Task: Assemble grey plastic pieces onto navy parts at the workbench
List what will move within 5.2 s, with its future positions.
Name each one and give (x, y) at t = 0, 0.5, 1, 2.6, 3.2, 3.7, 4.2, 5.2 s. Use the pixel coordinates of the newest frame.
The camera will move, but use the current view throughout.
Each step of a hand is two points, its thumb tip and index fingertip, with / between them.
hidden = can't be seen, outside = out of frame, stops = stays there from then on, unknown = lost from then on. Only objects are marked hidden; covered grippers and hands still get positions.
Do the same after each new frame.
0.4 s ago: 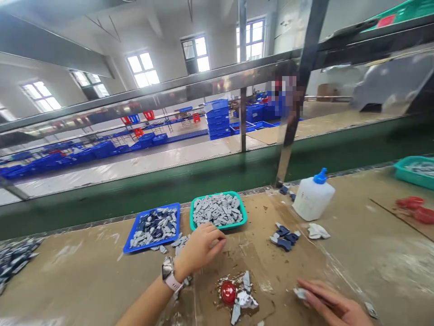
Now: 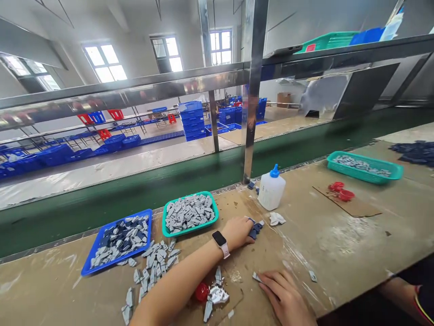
small grey plastic piece: (256, 277) (222, 301) (225, 298) (191, 271) (246, 303) (232, 306) (230, 303) (221, 305)
navy plastic part: (253, 234) (182, 272) outside hidden hidden hidden hidden hidden
navy plastic part: (249, 226) (249, 226) (249, 226) (249, 226) (247, 223) outside hidden hidden
navy plastic part: (258, 232) (258, 232) (258, 232) (258, 232) (258, 232) (258, 232) (258, 232) (168, 292)
left hand: (256, 243)/(254, 232) (192, 276)/(191, 267) outside/(179, 324) (150, 262)/(159, 253) (252, 224)/(249, 220) outside/(117, 311) outside (155, 295)/(176, 283)
right hand: (263, 283)/(254, 277) (231, 304)/(224, 309) (228, 303)/(225, 297) (195, 273)/(188, 273) (249, 306)/(242, 302) (237, 313)/(230, 303) (235, 310)/(229, 297) (225, 311)/(221, 316)

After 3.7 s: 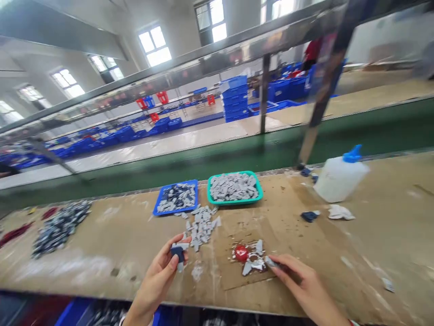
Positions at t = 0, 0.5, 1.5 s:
small grey plastic piece: (270, 263) (268, 260) (259, 259)
navy plastic part: (310, 216) (310, 216) (216, 234)
left hand: (177, 252)/(181, 234) (131, 278)/(129, 273) (209, 230)/(223, 229)
right hand: (275, 268)/(267, 260) (273, 266)/(267, 256) (263, 263)/(257, 267)

